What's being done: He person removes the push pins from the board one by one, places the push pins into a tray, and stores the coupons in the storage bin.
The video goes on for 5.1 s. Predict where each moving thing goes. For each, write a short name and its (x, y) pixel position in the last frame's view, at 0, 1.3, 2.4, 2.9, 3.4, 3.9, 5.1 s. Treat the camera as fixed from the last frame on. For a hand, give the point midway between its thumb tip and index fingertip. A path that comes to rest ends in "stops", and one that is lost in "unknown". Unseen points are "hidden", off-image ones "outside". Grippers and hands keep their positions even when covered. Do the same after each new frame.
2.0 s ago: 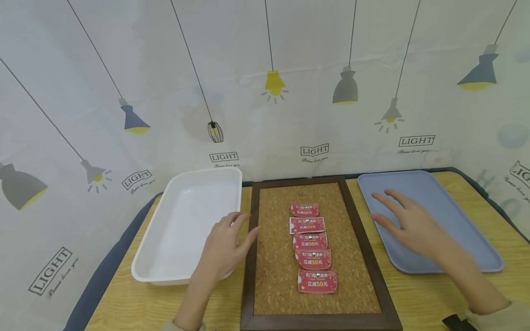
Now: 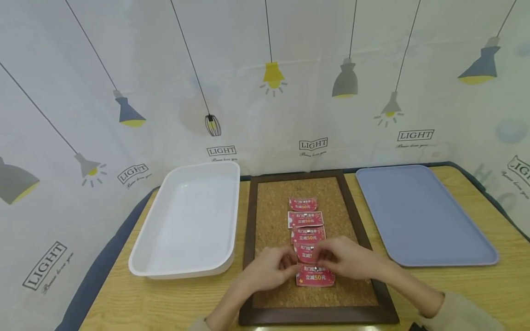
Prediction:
red coupon: (316, 276) (315, 276) (314, 276) (306, 267) (286, 247) (266, 231) (222, 217)
silver push pin: (315, 268) (314, 268) (314, 267) (316, 251) (336, 228) (354, 219) (399, 212)
left hand: (299, 262) (299, 265) (297, 264) (290, 256) (274, 239) (253, 227) (213, 219)
right hand: (314, 258) (313, 264) (312, 265) (315, 248) (334, 227) (351, 216) (393, 210)

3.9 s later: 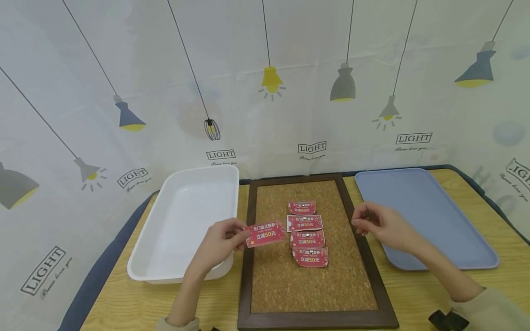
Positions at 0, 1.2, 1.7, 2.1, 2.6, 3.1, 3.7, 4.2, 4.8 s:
red coupon: (265, 234) (221, 220) (206, 222) (200, 225) (195, 228) stops
silver push pin: (353, 222) (398, 215) (410, 219) (419, 222) (428, 223) stops
left hand: (252, 230) (212, 222) (199, 224) (192, 227) (187, 231) (184, 234) (181, 229) (188, 220) (208, 215)
right hand: (350, 219) (392, 213) (404, 217) (411, 220) (420, 222) (421, 223) (424, 219) (427, 211) (417, 205)

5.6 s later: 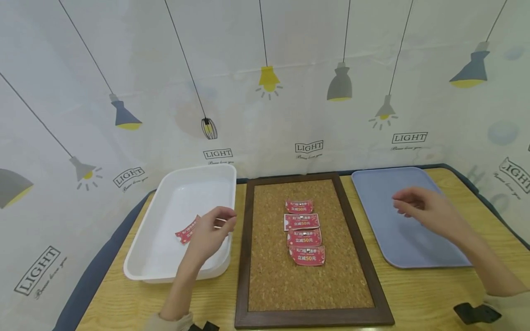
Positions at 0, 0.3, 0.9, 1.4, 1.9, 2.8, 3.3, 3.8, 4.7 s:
silver push pin: (308, 250) (308, 250) (308, 250) (308, 250) (308, 250) (307, 250) (307, 249) (307, 249) (308, 237)
left hand: (239, 216) (255, 220) (274, 231) (285, 239) (291, 244) (292, 247) (291, 248) (290, 248) (284, 242)
right hand: (389, 200) (375, 202) (344, 210) (318, 223) (307, 237) (307, 244) (306, 245) (306, 245) (308, 232)

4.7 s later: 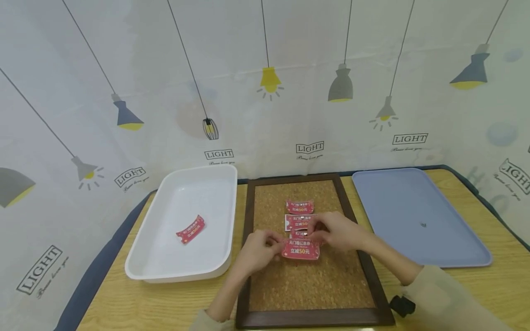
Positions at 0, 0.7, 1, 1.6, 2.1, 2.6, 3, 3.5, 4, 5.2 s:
red coupon: (301, 249) (267, 226) (247, 219) (213, 219) (203, 225) (198, 231) (196, 234) stops
silver push pin: (309, 237) (336, 214) (353, 206) (385, 202) (406, 202) (422, 210) (425, 216) stops
left hand: (285, 242) (253, 223) (233, 218) (204, 219) (195, 225) (190, 231) (187, 234) (186, 235) (181, 233) (203, 219)
right hand: (309, 232) (334, 212) (349, 205) (381, 201) (401, 200) (415, 209) (420, 215) (421, 216) (422, 213) (412, 200)

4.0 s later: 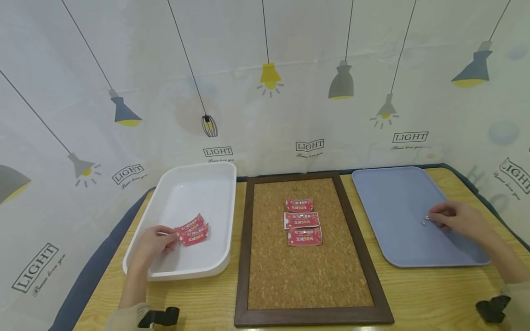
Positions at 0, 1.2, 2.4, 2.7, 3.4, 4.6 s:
left hand: (180, 231) (202, 217) (254, 217) (266, 219) (283, 226) (290, 230)
right hand: (422, 212) (411, 199) (358, 199) (343, 202) (311, 217) (303, 229)

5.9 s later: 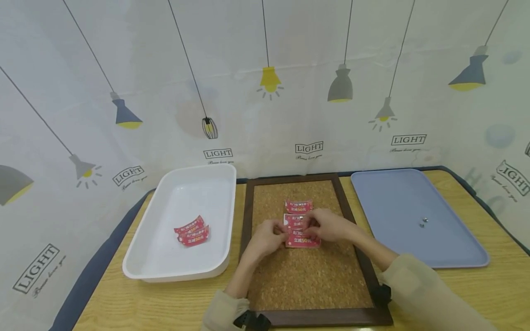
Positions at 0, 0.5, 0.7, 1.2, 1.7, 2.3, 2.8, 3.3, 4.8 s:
red coupon: (303, 239) (294, 232) (286, 226) (256, 214) (229, 211) (208, 214) (202, 219) (202, 221) (203, 223)
silver push pin: (303, 231) (314, 219) (323, 214) (348, 204) (371, 196) (397, 196) (412, 203) (418, 210) (420, 213)
left hand: (287, 231) (279, 225) (270, 220) (242, 211) (218, 210) (199, 215) (193, 220) (193, 224) (197, 212)
right hand: (304, 228) (314, 216) (321, 212) (346, 203) (366, 196) (391, 196) (405, 201) (411, 208) (415, 198)

